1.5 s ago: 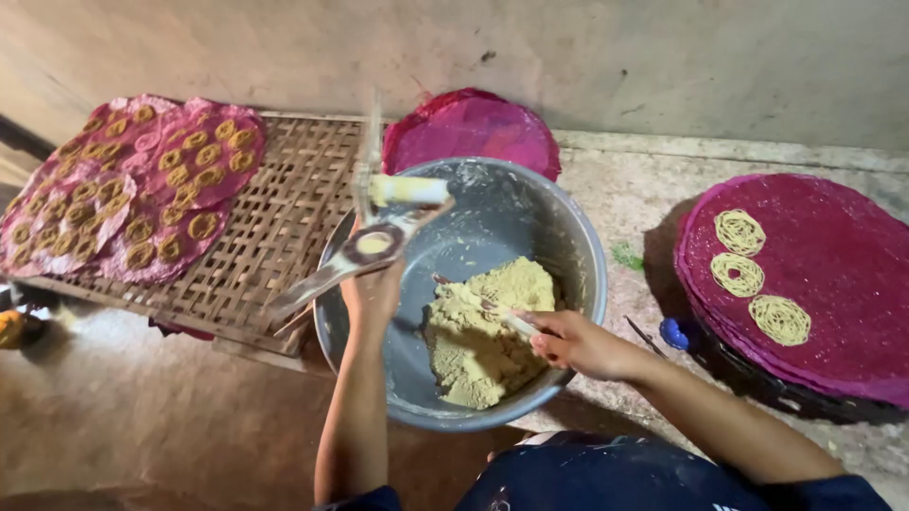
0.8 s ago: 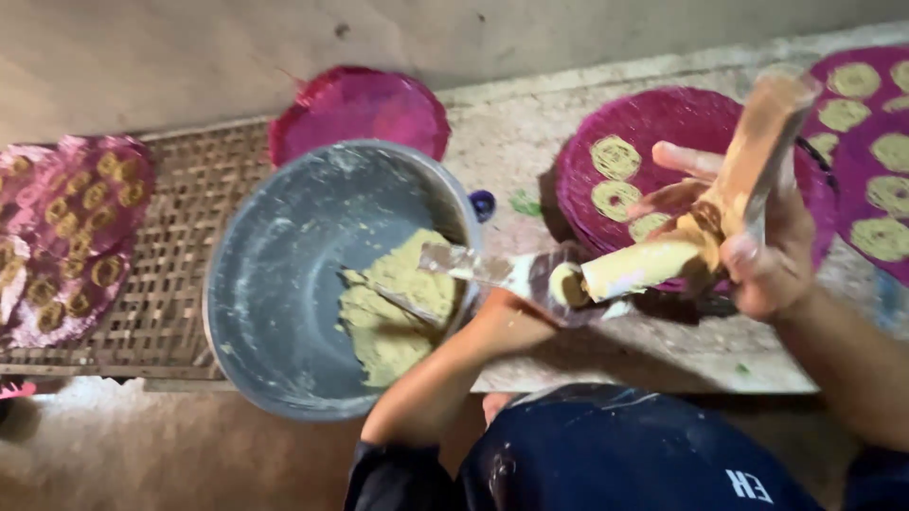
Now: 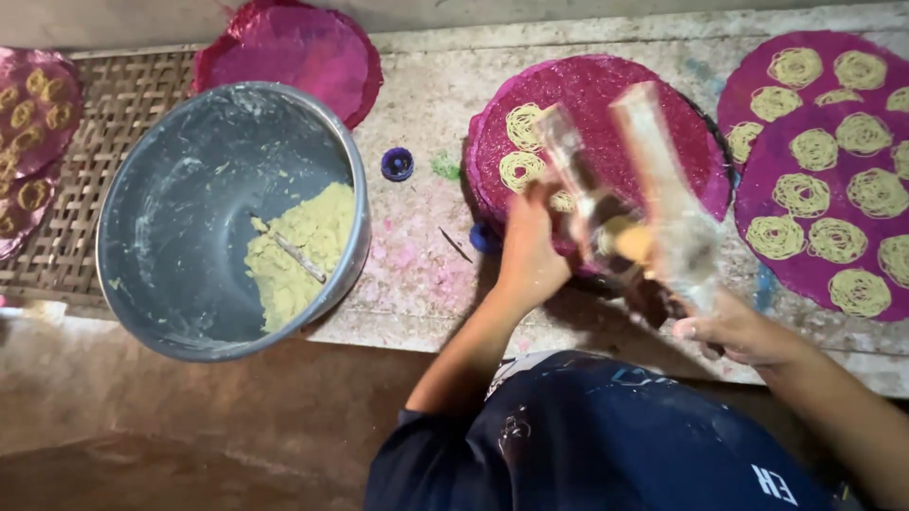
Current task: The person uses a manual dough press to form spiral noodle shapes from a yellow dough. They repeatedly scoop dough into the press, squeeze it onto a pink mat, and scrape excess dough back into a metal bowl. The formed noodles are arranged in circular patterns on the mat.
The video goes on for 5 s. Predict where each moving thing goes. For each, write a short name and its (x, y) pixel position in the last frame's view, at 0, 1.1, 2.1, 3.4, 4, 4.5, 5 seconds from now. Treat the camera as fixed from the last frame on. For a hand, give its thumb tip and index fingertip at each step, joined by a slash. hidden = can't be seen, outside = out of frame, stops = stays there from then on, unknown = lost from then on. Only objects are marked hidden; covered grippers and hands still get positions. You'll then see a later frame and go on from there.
wooden dough press: (636, 234) (597, 200) (564, 163) (595, 157) (597, 135) (581, 119) (584, 108)
left hand: (584, 245)/(558, 188) (491, 105)/(548, 85) (467, 101)/(482, 102) (540, 189)/(538, 186) (492, 71)/(523, 73) (496, 73)/(514, 76) (493, 54)/(514, 59)
right hand: (677, 328)/(662, 257) (682, 235)/(641, 251) (617, 180)/(637, 230) (636, 165)/(645, 207) (646, 144)/(660, 197) (626, 125)/(648, 171) (625, 111)/(644, 153)

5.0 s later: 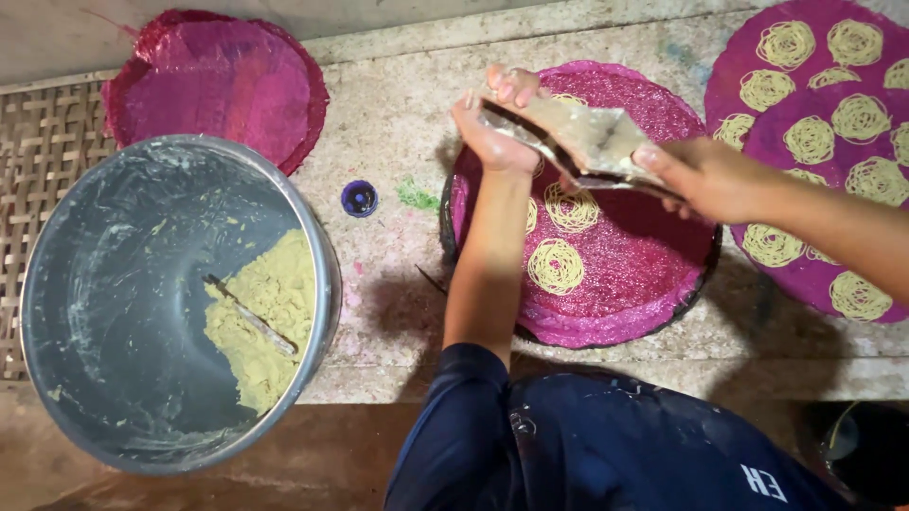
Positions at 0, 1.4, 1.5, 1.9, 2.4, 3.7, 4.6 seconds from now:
wooden dough press: (589, 149) (633, 137) (634, 125) (632, 119) (638, 104) (705, 55) (390, 491)
left hand: (469, 88)/(496, 93) (536, 62)/(555, 65) (530, 56)/(551, 72) (536, 57)/(548, 77) (543, 35)/(551, 60) (581, 162)/(567, 113) (340, 479)/(347, 437)
right hand: (641, 155)/(663, 194) (699, 141)/(705, 195) (699, 127)/(714, 178) (686, 124)/(700, 162) (703, 108)/(711, 136) (756, 111)/(748, 119) outside

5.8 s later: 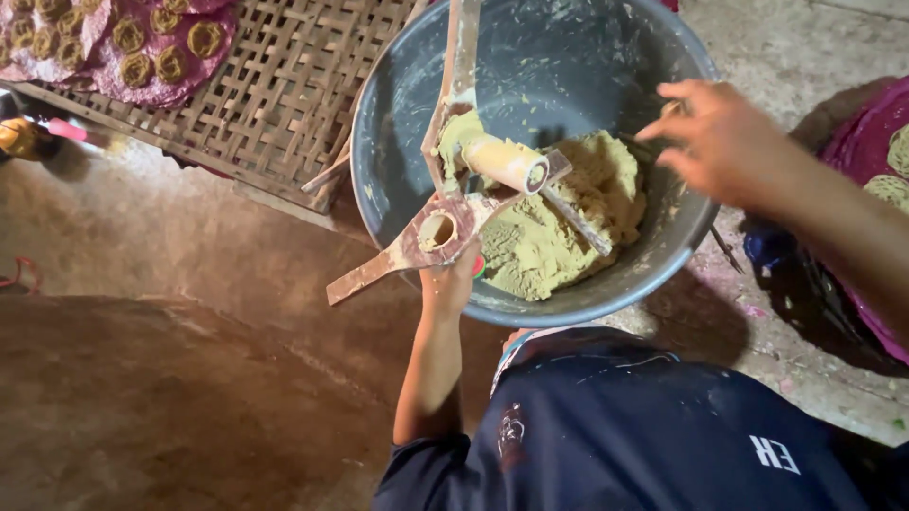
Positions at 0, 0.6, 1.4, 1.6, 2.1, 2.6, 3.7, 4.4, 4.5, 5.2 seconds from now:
wooden dough press: (457, 192) (464, 206) (463, 200) (460, 200) (462, 190) (507, 204) (555, 206) (500, 156) (490, 150) (639, 197)
flat dough scooping stick: (572, 217) (598, 171) (629, 113) (633, 126) (646, 166) (663, 218) (616, 206) (553, 191) (566, 210) (515, 209)
left hand: (476, 230)/(457, 194) (491, 238)/(468, 203) (490, 233)/(468, 198) (489, 228)/(461, 191) (487, 224)/(457, 186) (525, 218)/(484, 167) (567, 221)/(547, 156) (522, 186)/(488, 142) (514, 180)/(472, 130) (625, 274)/(629, 237)
right hand: (666, 160)/(651, 130) (598, 179)/(591, 162) (580, 154)/(576, 125) (585, 189)/(576, 187) (585, 261)/(578, 255) (713, 229)/(672, 219) (766, 223)/(752, 211) (617, 240)/(593, 198) (631, 251)/(604, 214) (793, 188)/(724, 97)

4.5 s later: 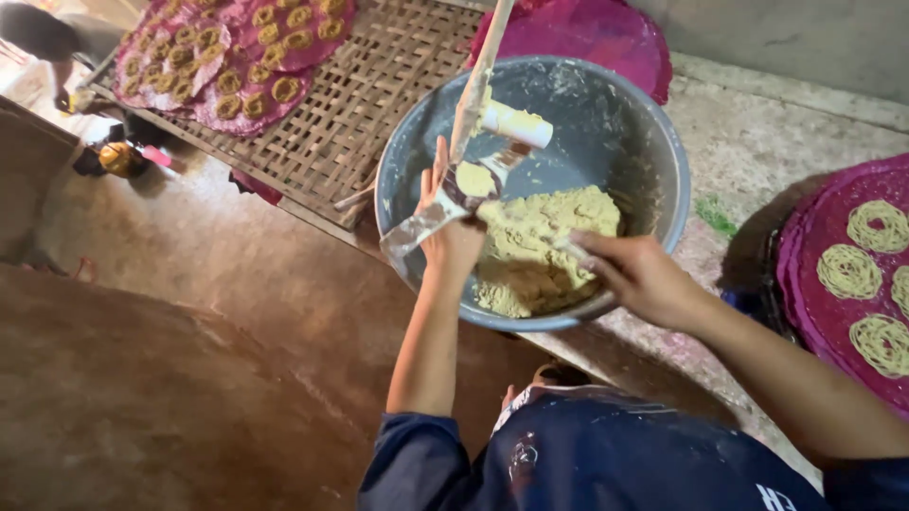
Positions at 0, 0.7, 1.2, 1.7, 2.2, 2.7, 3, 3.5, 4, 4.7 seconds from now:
wooden dough press: (474, 163) (583, 206) (794, 379) (907, 325) outside (901, 299) (890, 291) (855, 276) (874, 268) (870, 251)
flat dough scooping stick: (547, 234) (512, 229) (489, 225) stops
round dark tray stacked with pink mats: (859, 284) (859, 284) (859, 284) (859, 284) (801, 284) (879, 274) stops
left hand: (494, 191)/(461, 145) (574, 276)/(581, 245) (765, 389)/(793, 346) (836, 329)/(844, 270) (673, 284)/(665, 238) (787, 155)/(843, 166) (802, 162)/(849, 169) (758, 174)/(783, 182) (774, 162)/(798, 172) (784, 149)/(833, 154)
right hand: (584, 260)/(563, 226) (686, 197)/(649, 133) (896, 447)/outside outside/(908, 367) outside outside/(897, 380) outside/(896, 393) outside/(898, 373) outside outside

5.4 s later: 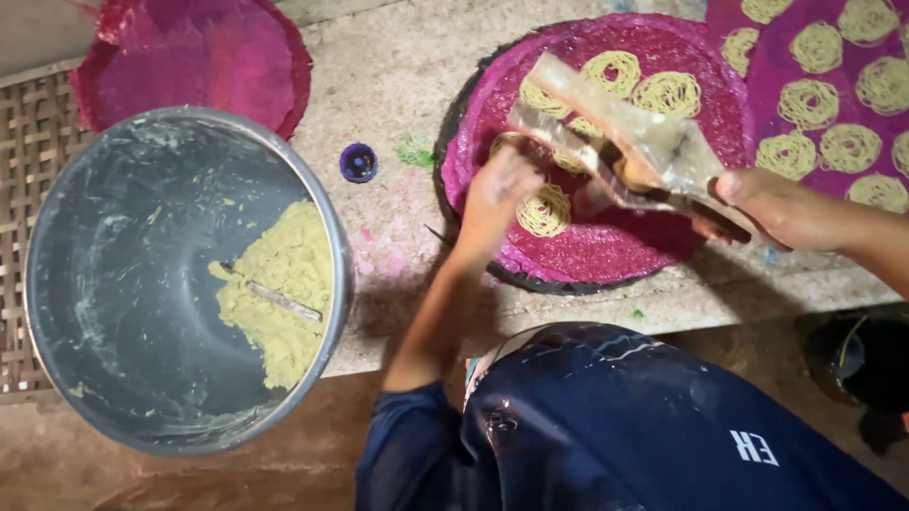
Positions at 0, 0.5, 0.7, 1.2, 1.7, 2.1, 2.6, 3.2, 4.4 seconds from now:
wooden dough press: (632, 159) (626, 164) (625, 156) (629, 146) (635, 140) (634, 134) (711, 170) (702, 151) (710, 141)
left hand: (539, 172)/(517, 135) (492, 88)/(524, 109) (489, 87)/(522, 108) (487, 73)/(524, 94) (496, 64)/(533, 78) (585, 171)/(598, 145) (609, 83)/(626, 80) (600, 75)/(607, 104) (642, 134)/(657, 134)
right hand: (708, 179)/(700, 224) (680, 172)/(702, 222) (682, 164)/(703, 206) (688, 160)/(703, 186) (699, 150)/(707, 164) (694, 155)/(695, 157) (776, 177)/(787, 236) (766, 165)/(770, 188) (793, 163)/(794, 165)

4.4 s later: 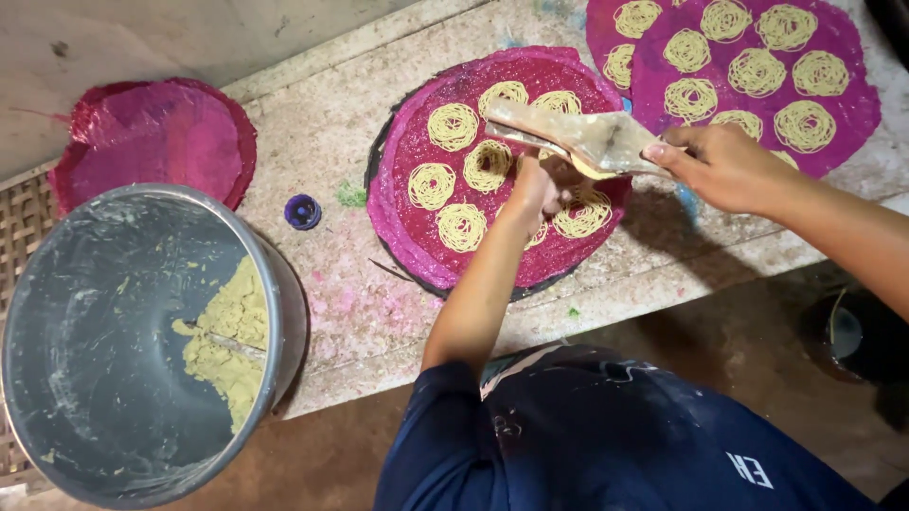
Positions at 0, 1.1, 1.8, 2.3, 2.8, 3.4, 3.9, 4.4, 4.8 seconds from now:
wooden dough press: (589, 145) outside (61, 423) (33, 463) (29, 461) outside (90, 398) (75, 405) (28, 443)
flat dough scooping stick: (227, 342) (227, 342) (227, 342) hidden hidden (188, 390) (106, 393) (49, 436) (42, 408)
left hand: (537, 148)/(556, 147) (437, 500)/(457, 455) (100, 460)/(98, 437) (59, 468)/(44, 452) (69, 465)/(23, 456) (15, 461)/outside (122, 406)/(89, 381) (105, 420)/(65, 390) (45, 443)/outside
right hand: (654, 152)/(668, 155) outside/(526, 488) (56, 355)/outside (188, 329)/(200, 309) (206, 385)/(210, 382) (170, 389)/(185, 380) (101, 384)/(101, 376) (43, 443)/(40, 432) (67, 388)/(60, 381)

